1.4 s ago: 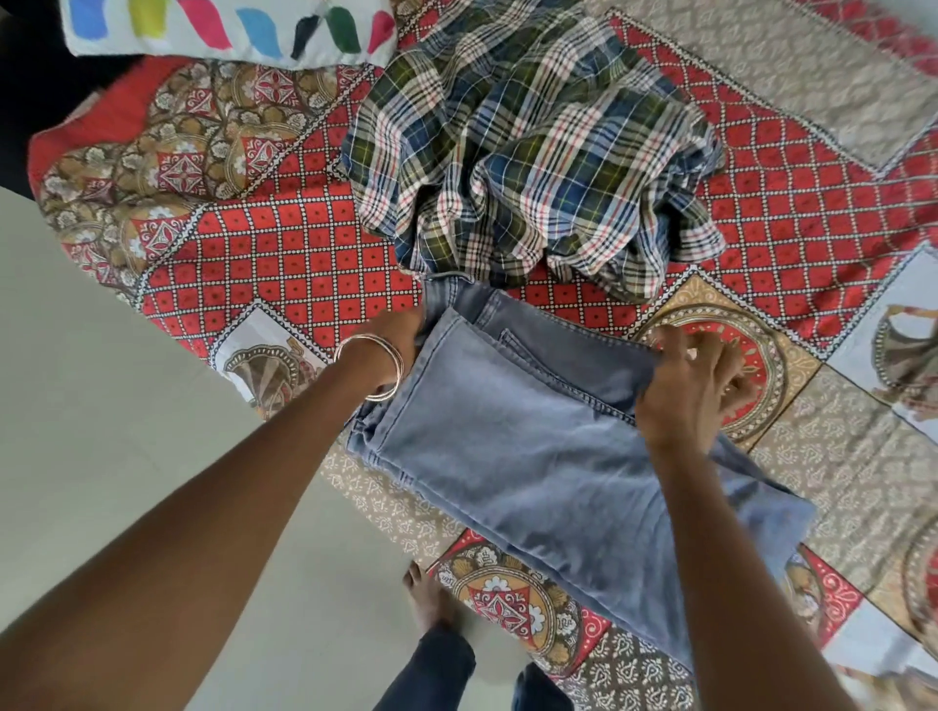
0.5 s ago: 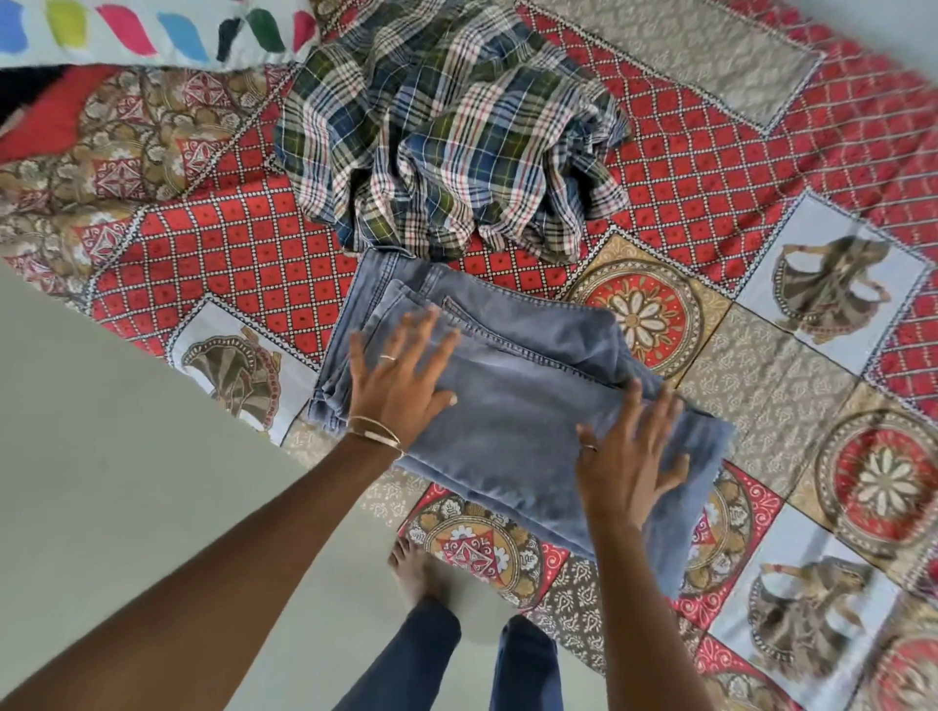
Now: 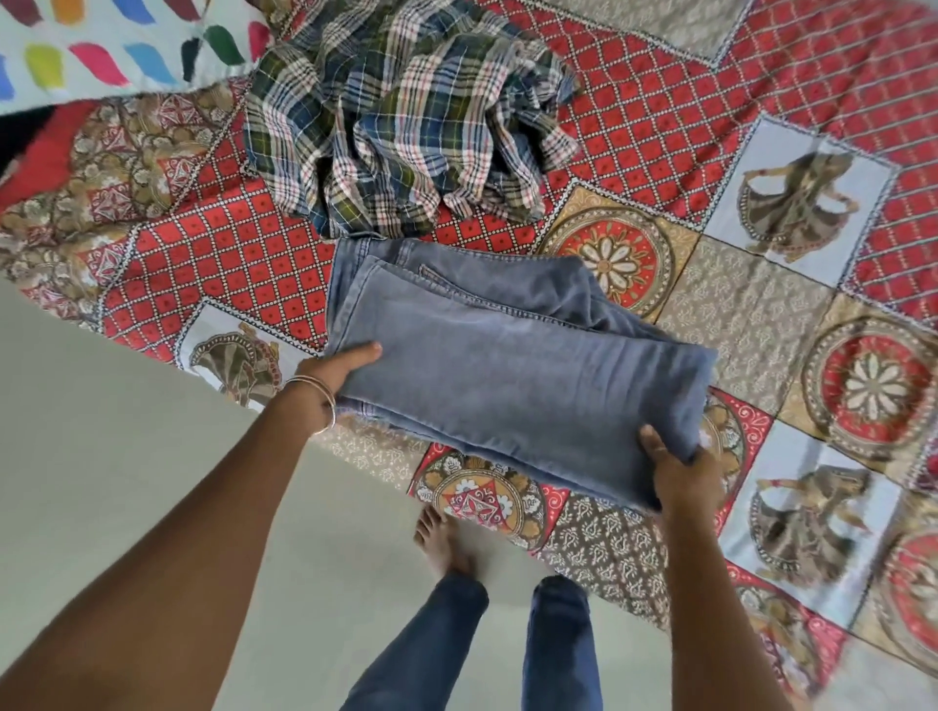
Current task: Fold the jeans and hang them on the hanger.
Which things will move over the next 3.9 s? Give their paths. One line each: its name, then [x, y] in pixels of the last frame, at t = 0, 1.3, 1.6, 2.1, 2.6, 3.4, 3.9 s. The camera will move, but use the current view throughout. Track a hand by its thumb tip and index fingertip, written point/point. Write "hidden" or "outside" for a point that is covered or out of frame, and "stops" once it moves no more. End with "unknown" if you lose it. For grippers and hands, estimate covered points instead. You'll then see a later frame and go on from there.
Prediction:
grey-blue jeans: [513, 369] [923, 495] [921, 500] [921, 500] [921, 500] [895, 483] [836, 441]
left hand: [384, 346]/[363, 360] [844, 525]/[884, 473] outside/[936, 521] outside outside [932, 488]/outside outside
right hand: [642, 426]/[668, 446] [935, 594]/outside outside outside outside outside [914, 585]/[876, 525]

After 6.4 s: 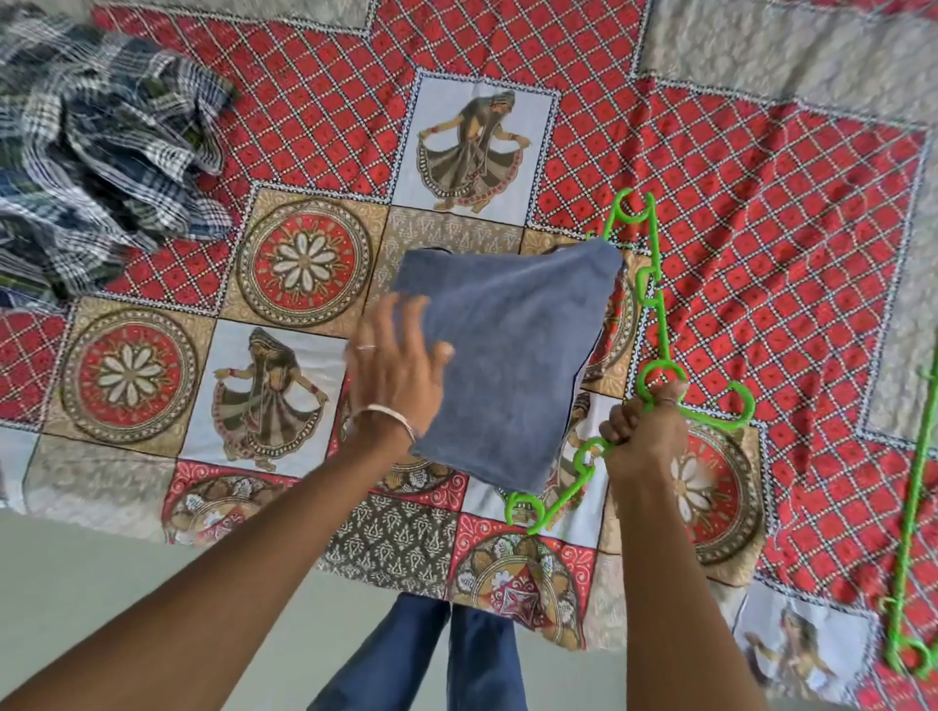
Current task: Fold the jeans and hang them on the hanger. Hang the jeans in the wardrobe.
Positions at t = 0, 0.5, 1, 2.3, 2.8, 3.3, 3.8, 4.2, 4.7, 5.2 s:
left hand: [446, 349]/[424, 306] [490, 374]/[489, 316] [428, 364]/[431, 301] unknown

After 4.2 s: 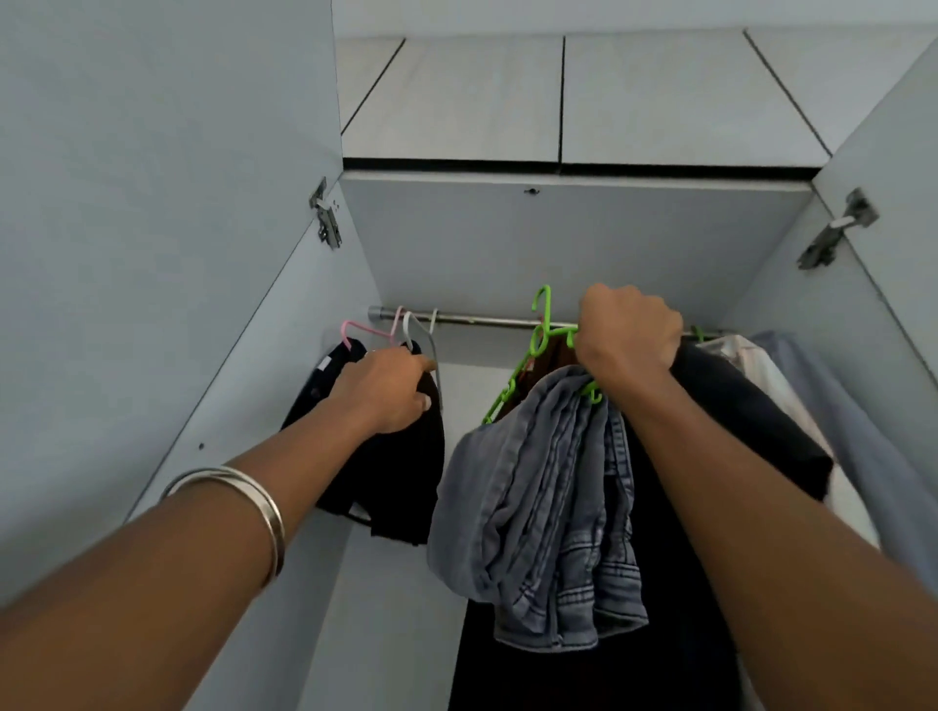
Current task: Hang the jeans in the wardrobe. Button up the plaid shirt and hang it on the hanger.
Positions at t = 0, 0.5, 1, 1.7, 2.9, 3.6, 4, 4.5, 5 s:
grey-blue jeans: [539, 513] [499, 448] [494, 448] [463, 441] [421, 516] hidden hidden hidden hidden
green plastic hanger: [539, 359] [484, 343] [470, 352] [465, 347] hidden hidden hidden hidden hidden
left hand: [426, 395]/[433, 358] [433, 350]/[433, 318] [437, 339]/[434, 311] [418, 365]/[413, 324] unknown
right hand: [608, 326]/[602, 321] [525, 310]/[523, 304] [498, 329]/[495, 321] [449, 305]/[465, 320] unknown

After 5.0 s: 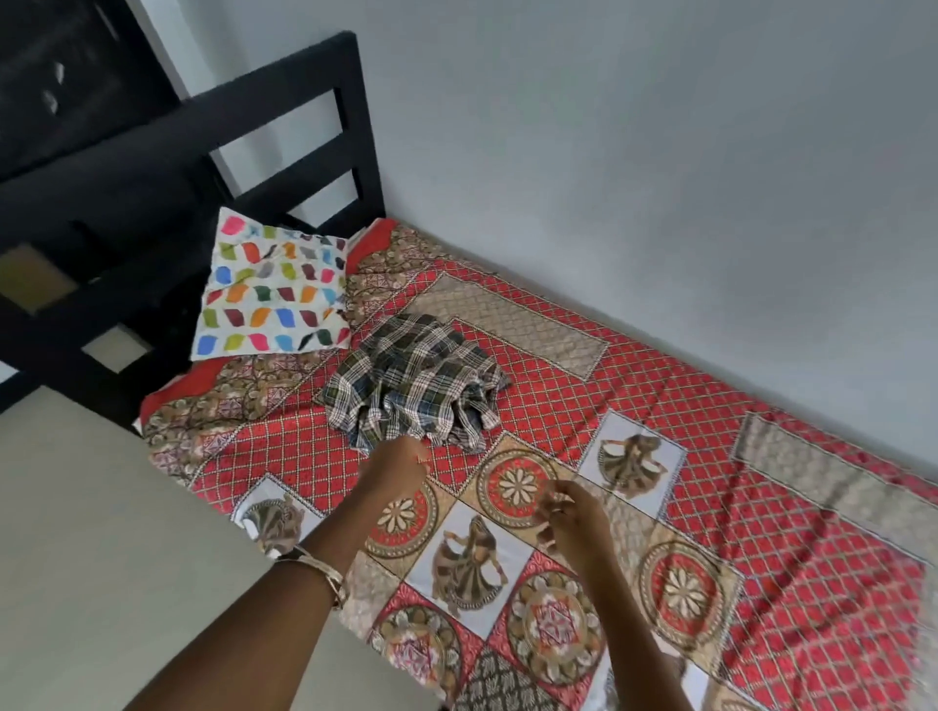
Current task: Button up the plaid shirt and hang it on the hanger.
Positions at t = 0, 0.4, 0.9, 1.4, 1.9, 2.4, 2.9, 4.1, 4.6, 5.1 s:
plaid shirt: [415, 384] [415, 384] [404, 368] [375, 402] [387, 366] [420, 301] [425, 288] [396, 278] [520, 267] [738, 330]
left hand: [424, 468]/[425, 455] [404, 427]/[407, 424] [393, 333]/[392, 360] [369, 358]/[361, 367] [350, 316]/[321, 321] [410, 250]/[398, 252] [420, 78]/[417, 107] [423, 150]/[447, 70] [627, 68]/outside outside
right hand: [554, 510]/[543, 493] [470, 412]/[466, 412] [388, 379]/[375, 374] [414, 356]/[414, 372] [439, 312]/[440, 298] [454, 192]/[445, 178] [481, 348]/[531, 297] [445, 118]/[448, 128] [626, 139]/[643, 53] outside

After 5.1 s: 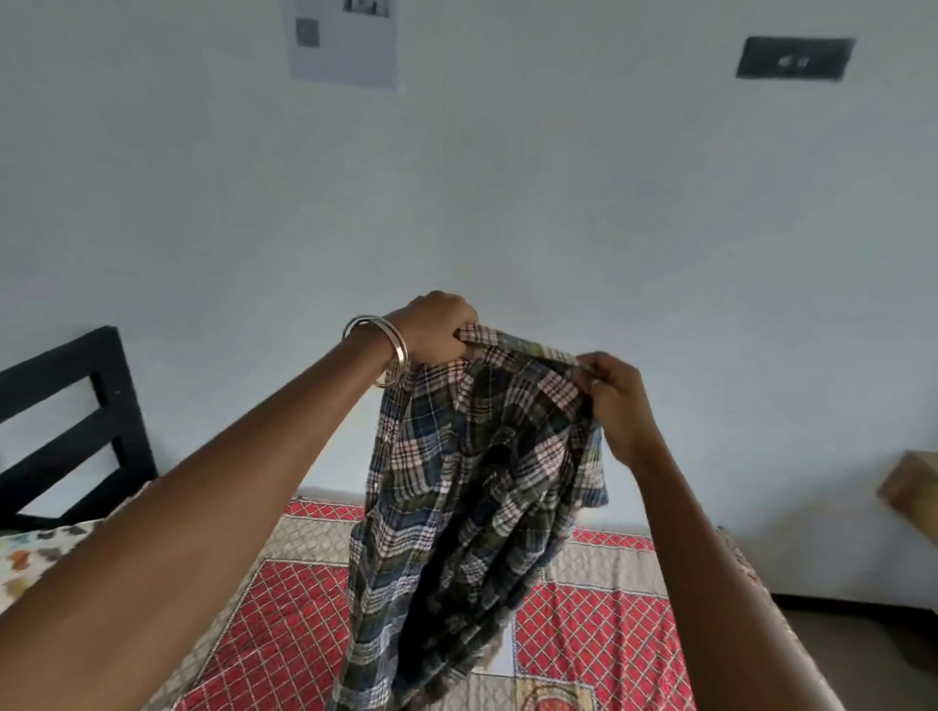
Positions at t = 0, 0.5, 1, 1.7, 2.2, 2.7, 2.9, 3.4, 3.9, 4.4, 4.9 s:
plaid shirt: [469, 506] [668, 609] [671, 664] [607, 588] [530, 584] [539, 690] [543, 701] [525, 677] outside outside [522, 703]
left hand: [483, 358]/[461, 345] [570, 363]/[509, 402] [649, 454]/[643, 461] [570, 390]/[547, 392] [453, 353]/[475, 329] [455, 499]/[474, 507] [474, 457]/[483, 458] [500, 520]/[505, 513] [513, 604]/[509, 595] outside outside
right hand: [572, 375]/[568, 378] [655, 392]/[639, 387] [649, 392]/[635, 387] [644, 403]/[629, 329] [710, 393]/[709, 370] [682, 562]/[648, 558] [676, 502]/[684, 509] [611, 560]/[607, 536] [571, 645]/[567, 640] outside outside

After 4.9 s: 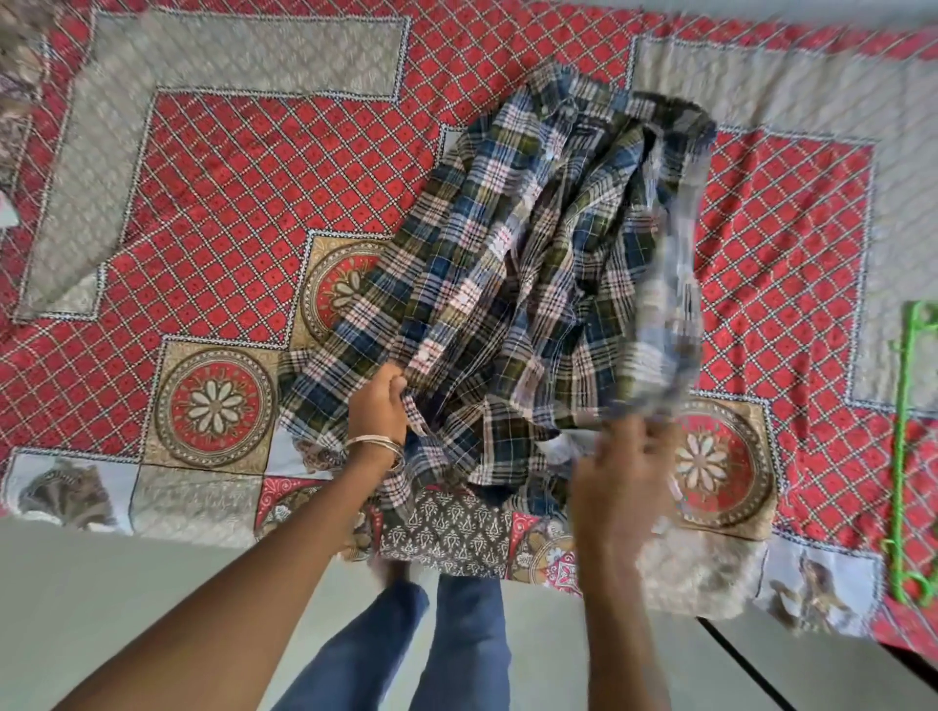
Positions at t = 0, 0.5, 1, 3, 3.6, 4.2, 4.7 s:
plaid shirt: [528, 293] [473, 314] [471, 310] [478, 384] [495, 376] [494, 374] [484, 380]
left hand: [395, 372]/[395, 378] [379, 381]/[364, 388] [428, 413]/[386, 410] [358, 486]/[365, 458] [309, 475]/[291, 479] [432, 456]/[432, 480] [374, 449]/[376, 443]
right hand: [607, 446]/[619, 419] [484, 466]/[505, 471] [504, 452]/[512, 444] [481, 531]/[499, 512] [554, 551]/[545, 541] [517, 543]/[498, 533] [483, 537]/[502, 535]

